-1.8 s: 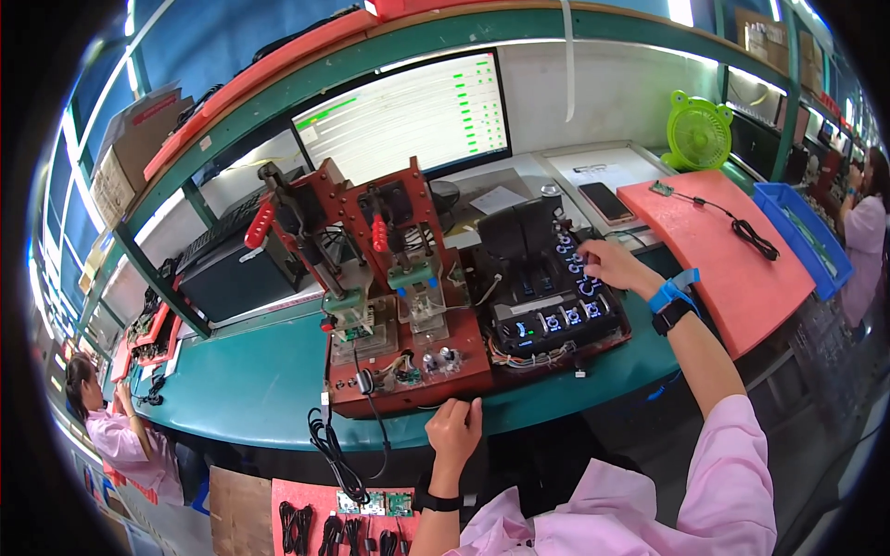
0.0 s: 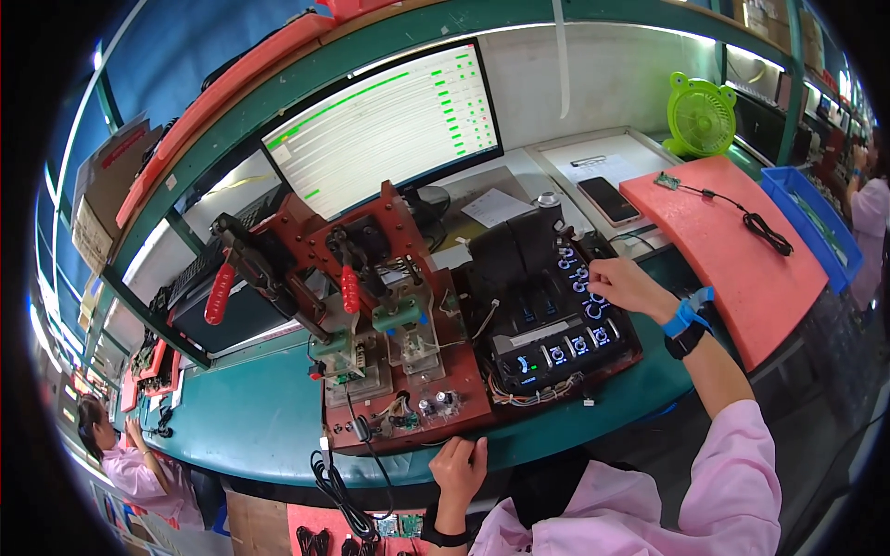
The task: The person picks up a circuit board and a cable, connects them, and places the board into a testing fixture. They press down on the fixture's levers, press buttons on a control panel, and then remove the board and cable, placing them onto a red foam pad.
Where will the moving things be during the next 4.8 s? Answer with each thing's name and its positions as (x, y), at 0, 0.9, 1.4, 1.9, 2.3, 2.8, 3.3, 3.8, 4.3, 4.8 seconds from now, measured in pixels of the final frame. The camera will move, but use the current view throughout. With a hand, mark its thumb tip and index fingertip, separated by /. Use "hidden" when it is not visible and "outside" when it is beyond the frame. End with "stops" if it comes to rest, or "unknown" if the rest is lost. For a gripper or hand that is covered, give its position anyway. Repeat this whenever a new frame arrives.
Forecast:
black throttle lever, left half: (492, 254) (479, 247) (480, 241) (502, 294) (498, 247) (492, 252) (485, 256) (489, 249) stops
black throttle lever, right half: (533, 236) (524, 230) (522, 227) (529, 233) (536, 237) (561, 290) (528, 231) stops
right hand: (591, 289)/(599, 283) (446, 249)/(472, 245) (446, 241)/(475, 238) (502, 361)/(491, 296) (467, 260)/(463, 222) (544, 356)/(538, 286) (452, 265)/(473, 239) (450, 235)/(468, 239) stops

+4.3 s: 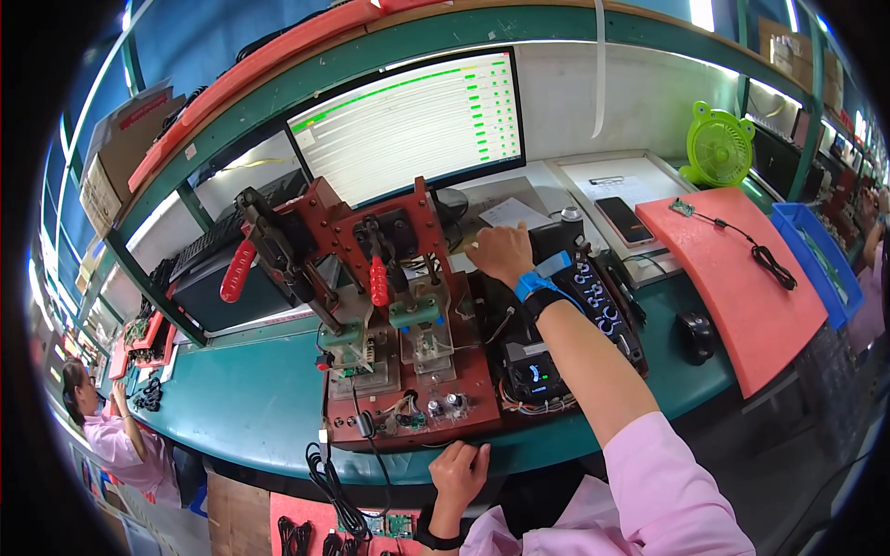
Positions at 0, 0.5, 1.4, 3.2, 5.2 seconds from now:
right hand: (471, 243)/(485, 245) (473, 240)/(486, 242) (672, 321)/(680, 298) (693, 332)/(697, 315) (689, 328)/(693, 309)

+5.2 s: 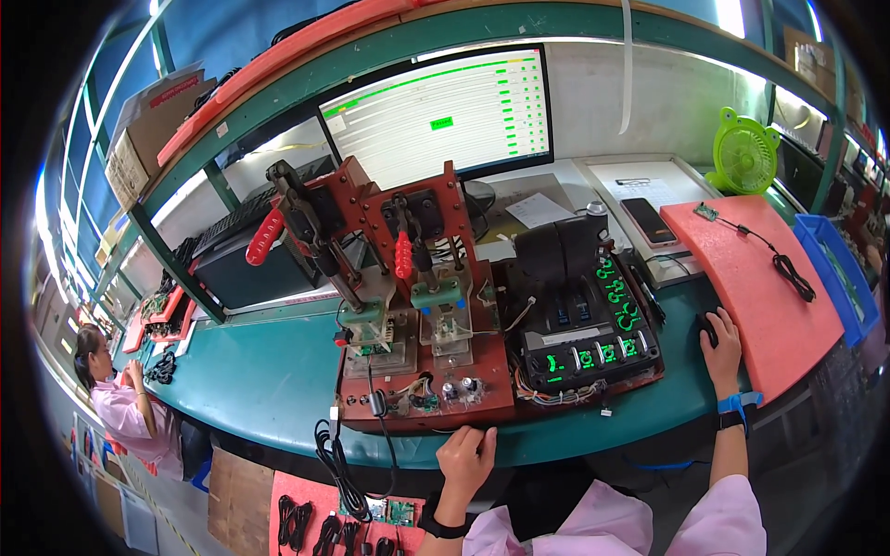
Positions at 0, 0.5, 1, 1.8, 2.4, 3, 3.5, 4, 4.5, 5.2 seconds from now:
green circuit board with black cable: (371, 349) (371, 349) (371, 349) (376, 349) (372, 348) (373, 342) (373, 335) (383, 331) (338, 377) (473, 490)
red-handled toggle clamp lever: (264, 238) (264, 238) (264, 238) (264, 238) (264, 238) (260, 136) (273, 144) stops
right hand: (707, 333)/(712, 315) (708, 333)/(713, 316) (708, 332)/(714, 315) (697, 356)/(698, 349) (438, 494)/(416, 475) (470, 486)/(456, 478) (471, 480)/(447, 461) (455, 449)/(424, 417) (504, 504)/(476, 495) (491, 504)/(460, 481)

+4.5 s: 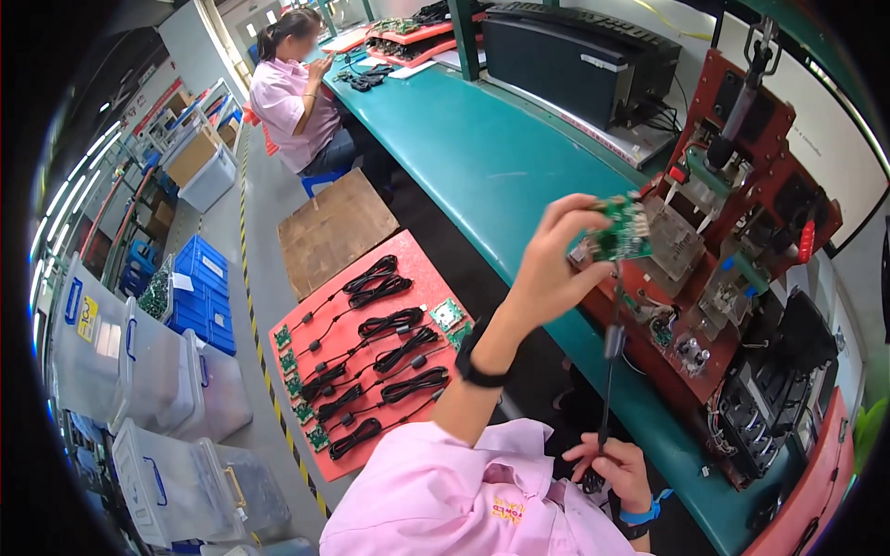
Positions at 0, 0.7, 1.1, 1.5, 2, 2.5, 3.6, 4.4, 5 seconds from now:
green circuit board with black cable: (616, 231) (629, 436) (539, 321) (452, 230) (441, 283) (428, 283) hidden hidden hidden
left hand: (612, 272)/(610, 230) (593, 459)/(593, 408) (539, 452)/(546, 411) (336, 378)/(337, 373) (341, 352)/(332, 339) (345, 359)/(339, 343) (532, 367)/(525, 369) (663, 469)/(660, 462) (667, 472)/(663, 466)
right hand: (600, 460)/(589, 430) (633, 468)/(640, 429) (531, 373)/(524, 338) (448, 232)/(451, 222) (458, 284)/(462, 279) (435, 299)/(435, 272) (668, 481)/(672, 471) (822, 480)/(829, 488) unknown

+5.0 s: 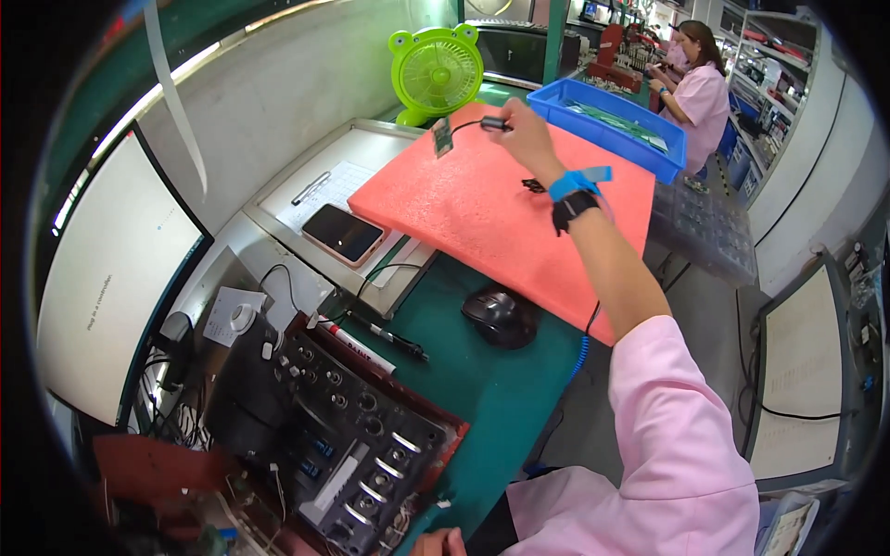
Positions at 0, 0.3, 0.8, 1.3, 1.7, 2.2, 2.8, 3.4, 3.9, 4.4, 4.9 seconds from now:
green circuit board with black cable: (442, 136) (649, 81) outside outside outside (236, 552) (239, 551) outside outside (233, 548) (237, 550)
left hand: (456, 529)/(450, 531) (435, 535)/(433, 538) unknown
right hand: (493, 132)/(506, 120) (681, 110)/(667, 98) outside outside outside outside outside outside outside outside outside

